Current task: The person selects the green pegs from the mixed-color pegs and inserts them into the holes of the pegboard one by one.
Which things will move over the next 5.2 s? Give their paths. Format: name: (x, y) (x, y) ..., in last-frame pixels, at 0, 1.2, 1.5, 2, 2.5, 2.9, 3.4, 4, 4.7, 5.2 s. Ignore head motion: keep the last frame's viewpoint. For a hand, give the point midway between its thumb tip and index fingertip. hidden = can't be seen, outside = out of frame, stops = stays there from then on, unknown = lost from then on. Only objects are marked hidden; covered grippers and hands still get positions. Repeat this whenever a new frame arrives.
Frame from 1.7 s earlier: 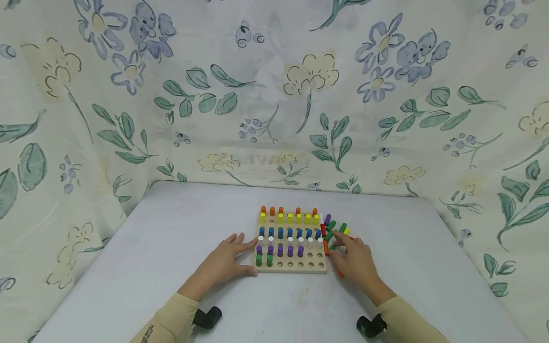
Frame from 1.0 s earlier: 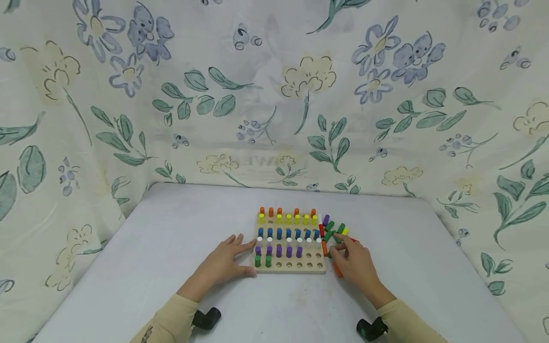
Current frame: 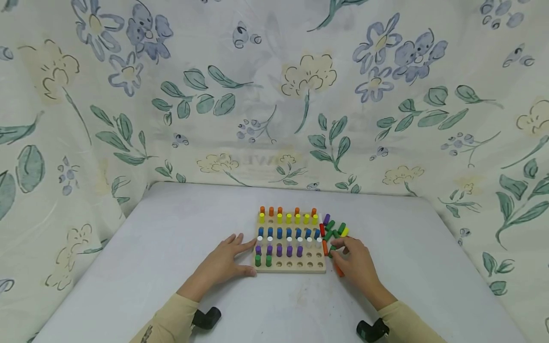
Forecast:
green peg: (332, 251) (329, 249) (324, 251) (319, 255) (312, 257) (310, 257) (303, 258) (296, 258) (287, 260) (281, 261)
right hand: (317, 247) (312, 247) (309, 248) (304, 250) (298, 251) (294, 251) (288, 253) (281, 254) (270, 256) (265, 256)

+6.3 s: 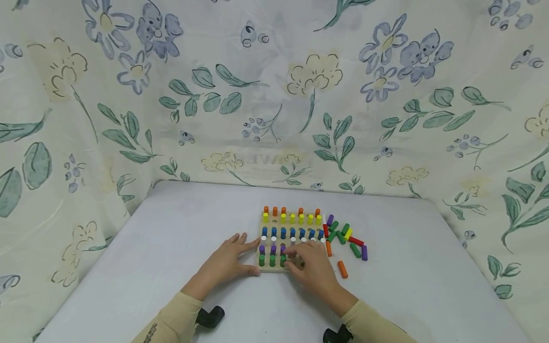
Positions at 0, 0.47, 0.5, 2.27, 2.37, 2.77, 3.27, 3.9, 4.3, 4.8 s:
right hand: (271, 256) (278, 256) (279, 256) (309, 252) (311, 252) (315, 252) (323, 252) (332, 250) (336, 247) (339, 242)

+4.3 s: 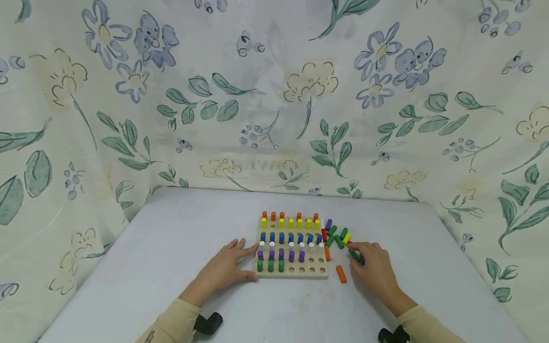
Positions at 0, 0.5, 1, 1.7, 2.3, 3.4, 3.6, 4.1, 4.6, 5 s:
green peg: (355, 255) (355, 255) (354, 255) (350, 256) (349, 261) (347, 261) (346, 260) (342, 259) (336, 260) (332, 261)
right hand: (334, 252) (337, 247) (337, 250) (331, 250) (332, 249) (330, 258) (329, 257) (327, 255) (320, 257) (315, 257)

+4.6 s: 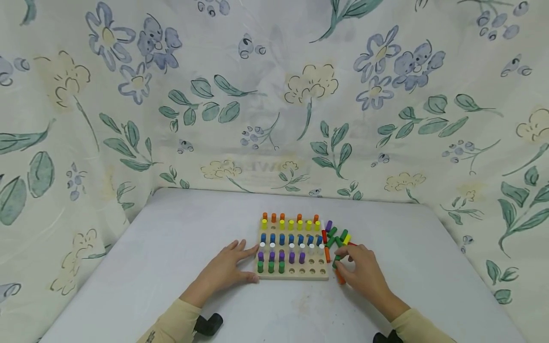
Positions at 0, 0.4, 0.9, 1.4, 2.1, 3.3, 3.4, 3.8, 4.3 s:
green peg: (336, 261) (332, 262) (327, 264) (318, 266) (311, 266) (293, 267) stops
right hand: (320, 258) (316, 258) (311, 260) (302, 261) (294, 262) (279, 265) stops

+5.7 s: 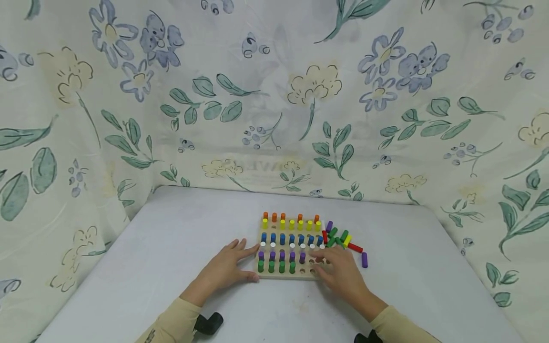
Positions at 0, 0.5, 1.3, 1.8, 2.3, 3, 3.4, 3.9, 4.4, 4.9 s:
right hand: (297, 259) (303, 256) (310, 251) (317, 249) (322, 246) (324, 242) stops

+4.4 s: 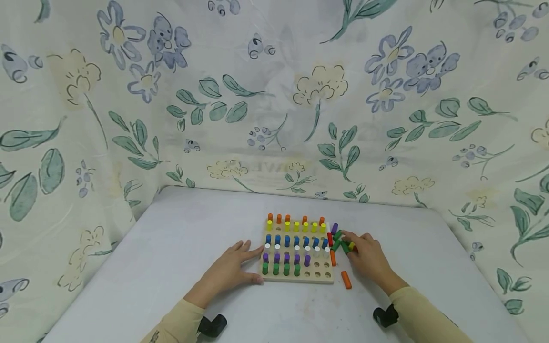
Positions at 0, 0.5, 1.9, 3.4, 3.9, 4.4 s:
green peg: (346, 248) (345, 251) (345, 257) (343, 259) (339, 261) (335, 262)
right hand: (330, 242) (328, 243) (329, 251) (327, 256) (322, 257) (319, 259)

